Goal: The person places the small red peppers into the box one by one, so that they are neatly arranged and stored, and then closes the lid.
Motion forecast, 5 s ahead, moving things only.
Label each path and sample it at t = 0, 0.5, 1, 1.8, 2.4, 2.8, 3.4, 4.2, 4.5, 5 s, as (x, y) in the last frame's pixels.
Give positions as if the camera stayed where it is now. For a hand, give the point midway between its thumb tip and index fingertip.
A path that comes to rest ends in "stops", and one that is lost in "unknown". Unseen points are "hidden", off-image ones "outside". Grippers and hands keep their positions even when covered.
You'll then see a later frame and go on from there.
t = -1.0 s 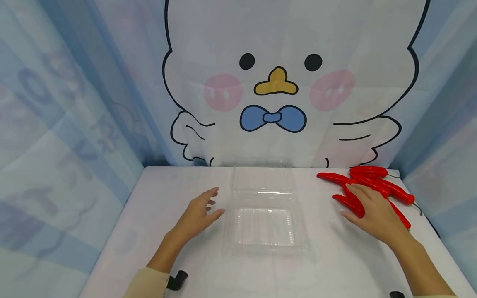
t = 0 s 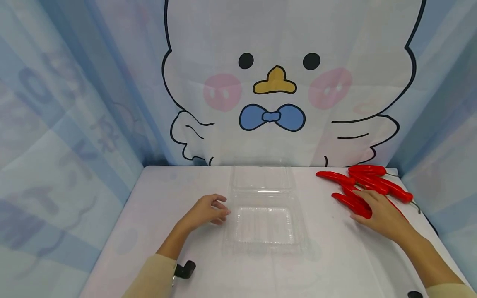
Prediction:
slender red chili pepper: (353, 204) (353, 204) (351, 204) (350, 206) (351, 206) (352, 208) (349, 202) (331, 192) (321, 193) (305, 191)
right hand: (351, 205) (353, 208) (353, 209) (352, 211) (351, 212) (353, 212) (352, 206) (335, 195) (325, 195) (312, 193)

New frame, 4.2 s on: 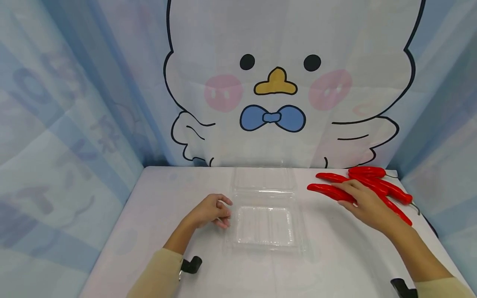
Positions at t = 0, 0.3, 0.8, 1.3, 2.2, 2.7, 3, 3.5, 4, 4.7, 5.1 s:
slender red chili pepper: (332, 192) (322, 192) (307, 191) (293, 193) (271, 202) (265, 204) (261, 206) stops
right hand: (336, 195) (325, 196) (312, 194) (299, 196) (277, 204) (271, 206) (267, 207) stops

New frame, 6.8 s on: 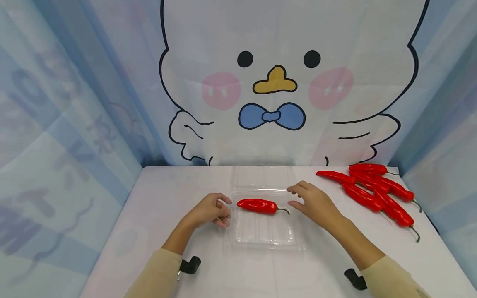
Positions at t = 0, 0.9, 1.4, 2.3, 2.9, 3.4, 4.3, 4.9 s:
right hand: (289, 198) (331, 194) (350, 193) (362, 198) stops

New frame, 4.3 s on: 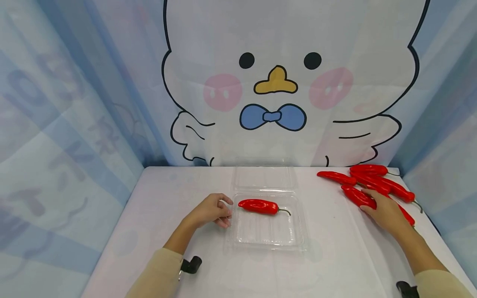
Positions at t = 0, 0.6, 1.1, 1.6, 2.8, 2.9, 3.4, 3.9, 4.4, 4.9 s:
plump red chili pepper: (361, 198) (362, 197) (358, 194) (347, 191) (315, 188) (311, 188) (293, 188) (280, 192) (269, 202) (264, 208)
right hand: (361, 200) (362, 199) (358, 197) (349, 195) (317, 190) (313, 190) (295, 190) (282, 194) (271, 202) (266, 208)

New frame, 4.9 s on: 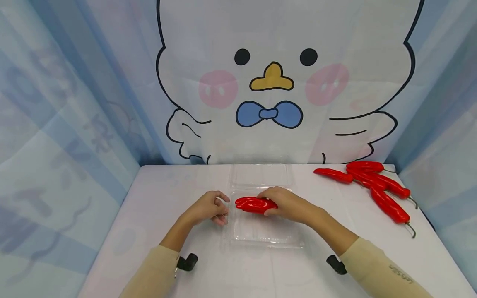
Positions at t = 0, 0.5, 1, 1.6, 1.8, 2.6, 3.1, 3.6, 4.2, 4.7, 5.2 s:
plump red chili pepper: (260, 206) (258, 211) (256, 213) stops
right hand: (262, 206) (262, 212) (260, 214) (258, 214) (256, 214) (256, 215) (256, 214) (260, 212) (277, 206) (299, 195) (327, 188)

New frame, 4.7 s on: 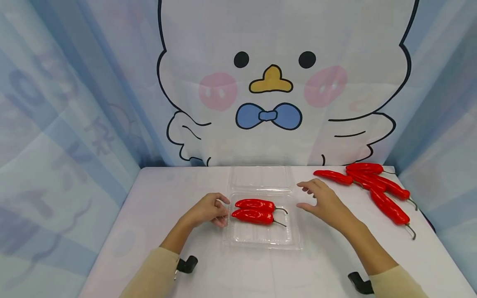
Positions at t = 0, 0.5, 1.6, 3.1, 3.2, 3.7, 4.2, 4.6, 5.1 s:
right hand: (299, 196) (327, 189) (374, 187) (389, 208) (389, 209) (389, 208) (389, 208) (391, 206) (390, 203)

